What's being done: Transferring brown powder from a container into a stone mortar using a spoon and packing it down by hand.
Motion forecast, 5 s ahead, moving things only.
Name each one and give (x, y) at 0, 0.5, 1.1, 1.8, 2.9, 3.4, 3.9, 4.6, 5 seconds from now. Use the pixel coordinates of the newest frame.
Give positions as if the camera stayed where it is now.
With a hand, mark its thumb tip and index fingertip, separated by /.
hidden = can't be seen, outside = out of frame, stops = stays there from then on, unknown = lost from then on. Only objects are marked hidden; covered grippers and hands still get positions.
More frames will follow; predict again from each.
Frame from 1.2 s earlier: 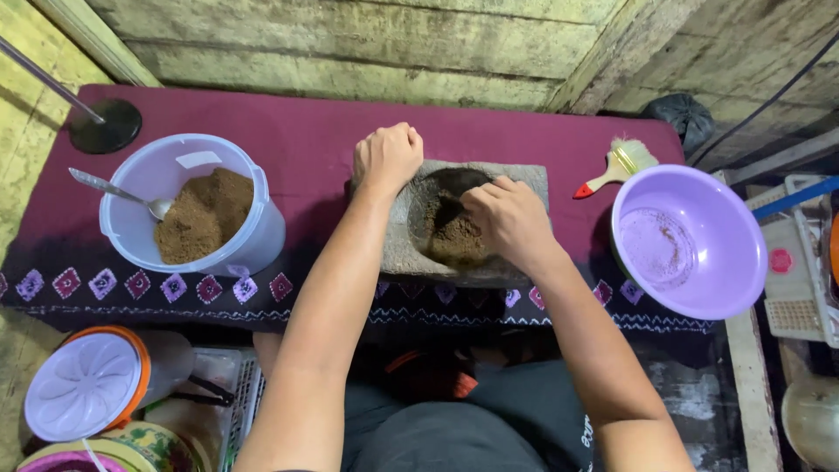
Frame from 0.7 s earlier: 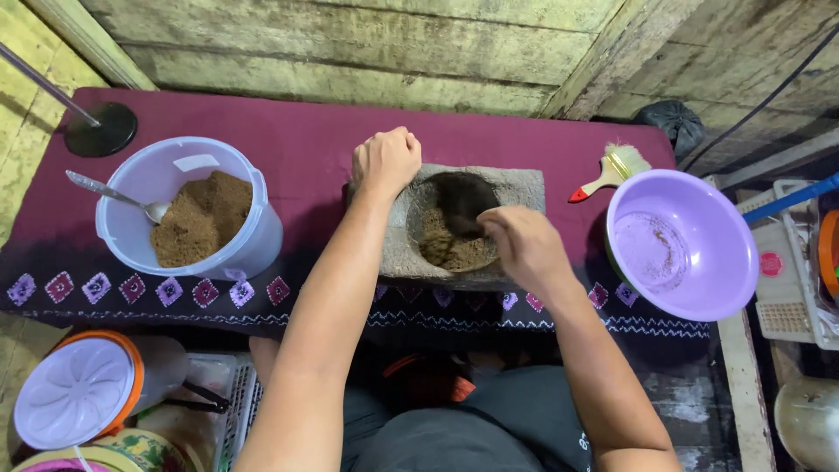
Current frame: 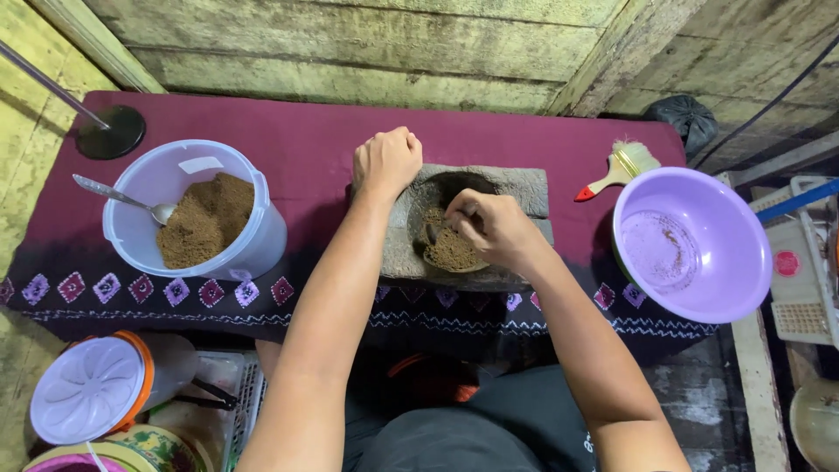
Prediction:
small metal spoon: (443, 226) (442, 228) (470, 230) (467, 240) (492, 221) (484, 236) (465, 194) (443, 203) (428, 224)
right hand: (458, 220)/(451, 219) (454, 215)/(445, 213) (480, 217)/(483, 220) (488, 243)/(476, 239) (512, 211)/(501, 209) (501, 230)/(499, 230) (472, 191)/(469, 193) (448, 195)/(449, 193) (444, 218)/(443, 212)

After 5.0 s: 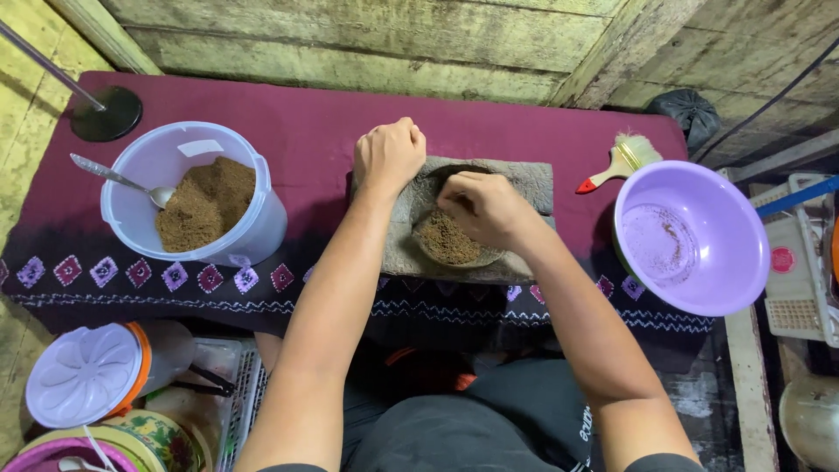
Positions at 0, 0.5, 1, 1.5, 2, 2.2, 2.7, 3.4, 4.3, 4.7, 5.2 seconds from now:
small metal spoon: (430, 214) (445, 245) (473, 254) (489, 210) (467, 225) (472, 190) (456, 254) (476, 219) (462, 188) (455, 224) (474, 208)
right hand: (446, 208)/(445, 202) (474, 246)/(468, 250) (486, 252)/(479, 260) (512, 215)/(499, 210) (479, 213)/(478, 224) (487, 204)/(481, 201) (479, 255)/(465, 252) (488, 216)/(486, 218) (491, 198)/(480, 195) (460, 225)/(457, 228) (493, 212)/(483, 209)

